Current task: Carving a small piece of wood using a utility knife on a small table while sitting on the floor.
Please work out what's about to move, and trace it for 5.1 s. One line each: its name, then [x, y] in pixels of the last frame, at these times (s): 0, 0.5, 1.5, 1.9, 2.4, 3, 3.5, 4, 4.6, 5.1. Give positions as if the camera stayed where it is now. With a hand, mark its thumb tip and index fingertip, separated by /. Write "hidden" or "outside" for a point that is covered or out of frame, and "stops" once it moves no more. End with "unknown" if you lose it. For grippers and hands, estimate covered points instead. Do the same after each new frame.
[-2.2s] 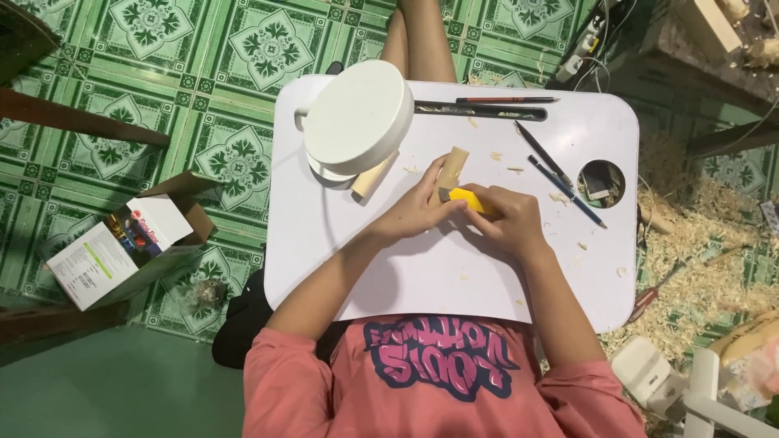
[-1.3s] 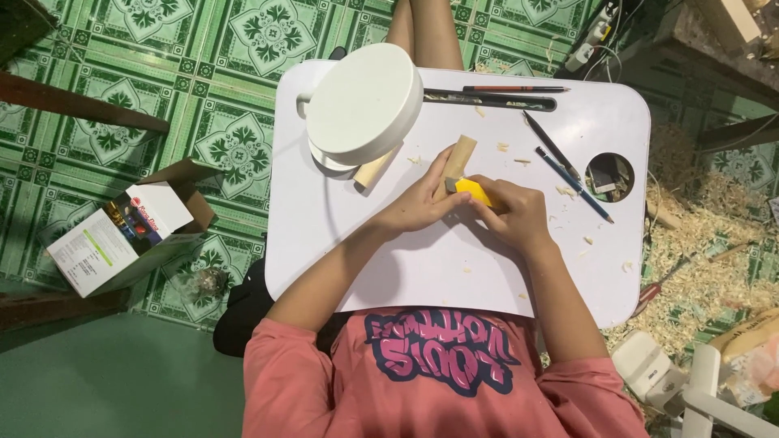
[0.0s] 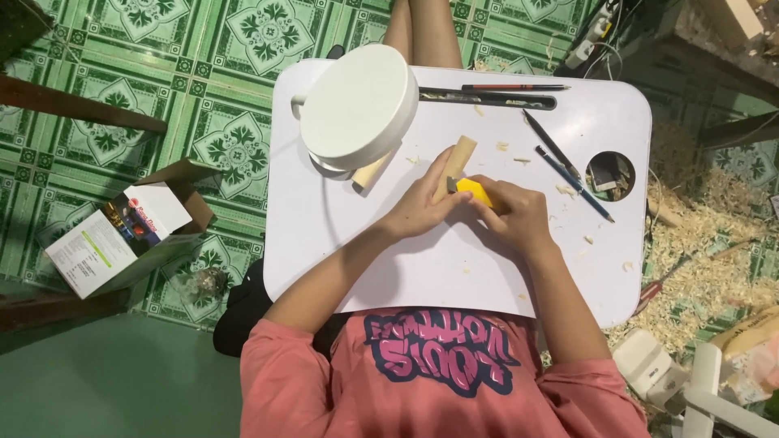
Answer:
left hand: [461, 193]/[453, 147] [465, 192]/[456, 149] [468, 191]/[457, 145] [471, 193]/[460, 141] [473, 194]/[465, 141] [472, 194]/[463, 140] [467, 184]/[460, 138] [467, 188]/[461, 138] [466, 205]/[465, 160] [469, 198]/[460, 147]

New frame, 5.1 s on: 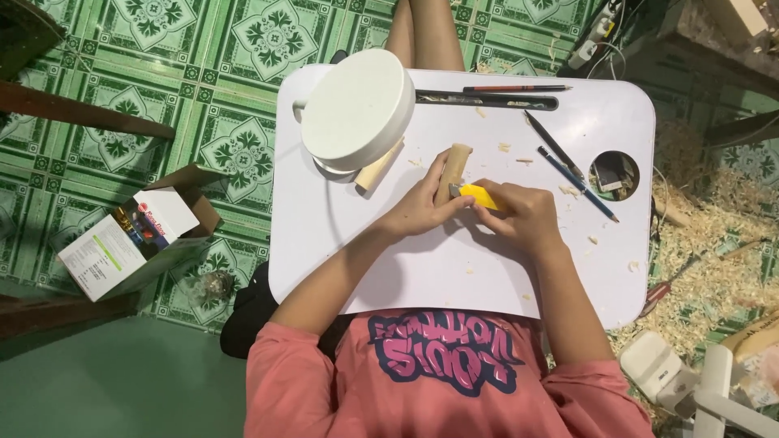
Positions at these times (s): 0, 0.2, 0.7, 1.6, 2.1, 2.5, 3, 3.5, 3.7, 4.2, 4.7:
left hand: [469, 198]/[460, 148] [465, 194]/[459, 150] [467, 188]/[451, 147] [463, 193]/[454, 150] [465, 186]/[458, 150] [467, 196]/[458, 148] [465, 180]/[454, 145] [468, 183]/[457, 149] [470, 191]/[454, 144] [467, 186]/[455, 147] [467, 195]/[456, 148]
right hand: [475, 203]/[477, 185] [477, 201]/[480, 181] [473, 198]/[480, 176] [472, 201]/[478, 179] [474, 192]/[482, 170] [477, 201]/[481, 179] [472, 188]/[482, 163] [474, 190]/[485, 166] [472, 200]/[480, 178] [473, 193]/[481, 169] [472, 201]/[477, 177]

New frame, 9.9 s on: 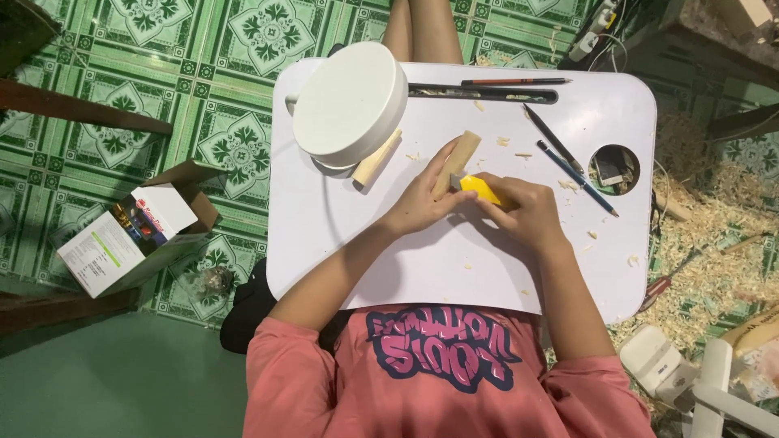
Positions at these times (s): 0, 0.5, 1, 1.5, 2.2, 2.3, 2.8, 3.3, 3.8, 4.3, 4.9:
yellow utility knife: [484, 191] [484, 182] [491, 185] [488, 184] [478, 181] [478, 182] [478, 178] [481, 180] [479, 171] [483, 176] [476, 182]
left hand: [470, 192]/[458, 135] [469, 180]/[455, 135] [469, 180]/[456, 137] [466, 177]/[453, 134] [453, 182]/[441, 132] [454, 186]/[442, 134] [458, 175]/[444, 132] [460, 179]/[447, 132] [460, 167]/[443, 131] [465, 178]/[448, 135] [460, 180]/[447, 136]
right hand: [476, 198]/[481, 175] [467, 190]/[482, 153] [454, 400]/[428, 389] [486, 212]/[491, 142] [470, 186]/[467, 165] [469, 188]/[468, 167] [468, 181]/[471, 159] [471, 184]/[471, 162] [467, 174]/[472, 148] [474, 181]/[476, 157] [467, 186]/[468, 165]

